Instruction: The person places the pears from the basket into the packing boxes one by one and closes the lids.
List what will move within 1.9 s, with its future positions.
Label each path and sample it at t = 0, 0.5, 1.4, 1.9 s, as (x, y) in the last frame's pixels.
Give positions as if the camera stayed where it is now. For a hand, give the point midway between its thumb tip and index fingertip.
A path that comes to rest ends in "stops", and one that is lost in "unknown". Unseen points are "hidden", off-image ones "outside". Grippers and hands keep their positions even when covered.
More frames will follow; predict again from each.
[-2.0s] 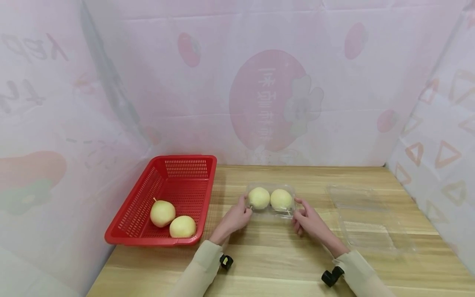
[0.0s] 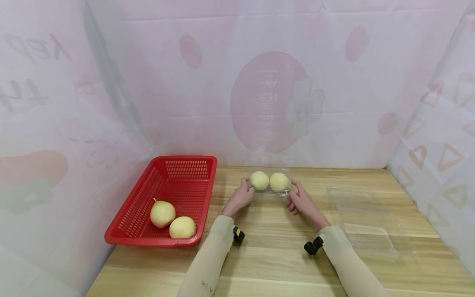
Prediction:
closed clear plastic box with two pears: (269, 182) (268, 177) (268, 172) (267, 171)
left hand: (245, 182) (244, 177) (242, 172) (242, 173)
right hand: (283, 186) (282, 180) (280, 174) (280, 173)

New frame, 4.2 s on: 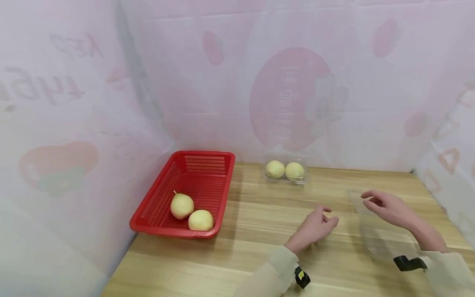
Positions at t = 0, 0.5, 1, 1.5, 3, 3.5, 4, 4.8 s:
open clear plastic clamshell box: (384, 227) (384, 227) (384, 227) (384, 225) (368, 226) (359, 224) (348, 224) (336, 226)
left hand: (327, 213) (342, 219) (348, 223) (354, 226) (344, 227) (333, 224) (321, 222) (310, 224)
right hand: (353, 201) (375, 209) (398, 209) (409, 217) (389, 217) (376, 216) (361, 217) (346, 218)

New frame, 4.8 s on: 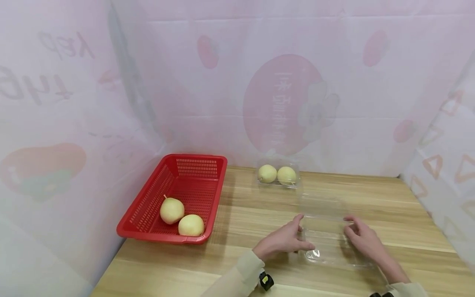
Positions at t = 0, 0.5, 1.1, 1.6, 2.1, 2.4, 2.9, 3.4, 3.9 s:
open clear plastic clamshell box: (327, 230) (319, 229) (306, 229) (294, 228) (287, 226) stops
left hand: (302, 228) (293, 227) (280, 226) (268, 223) (262, 220) (260, 215) (257, 201) (237, 193) (219, 188)
right hand: (337, 222) (329, 219) (318, 217) (308, 217) (300, 216) stops

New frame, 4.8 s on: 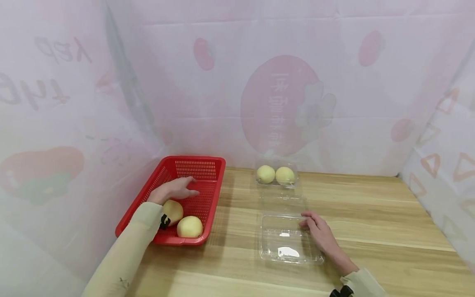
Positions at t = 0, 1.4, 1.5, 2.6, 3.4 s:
yellow pear with long stem: (172, 212) (172, 212) (172, 212) (177, 194) (198, 184)

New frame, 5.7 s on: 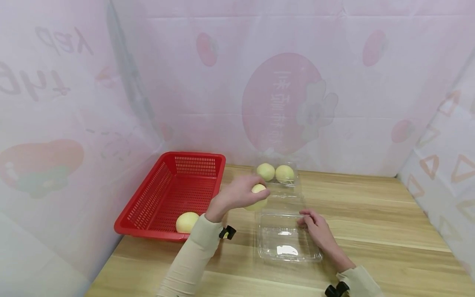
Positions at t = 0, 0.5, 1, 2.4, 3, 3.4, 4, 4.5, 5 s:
yellow pear with long stem: hidden (264, 205) (272, 212) (288, 229) (291, 236) (291, 238) (291, 237) (295, 241) (290, 236)

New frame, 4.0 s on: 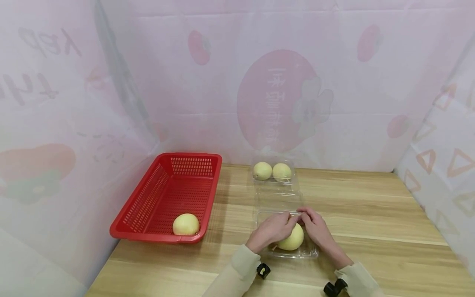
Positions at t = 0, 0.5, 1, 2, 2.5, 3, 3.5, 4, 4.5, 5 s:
left hand: (287, 219) (285, 224) (279, 222) (259, 210) (239, 205) (218, 201) (204, 200) (197, 200) (193, 207) (192, 211)

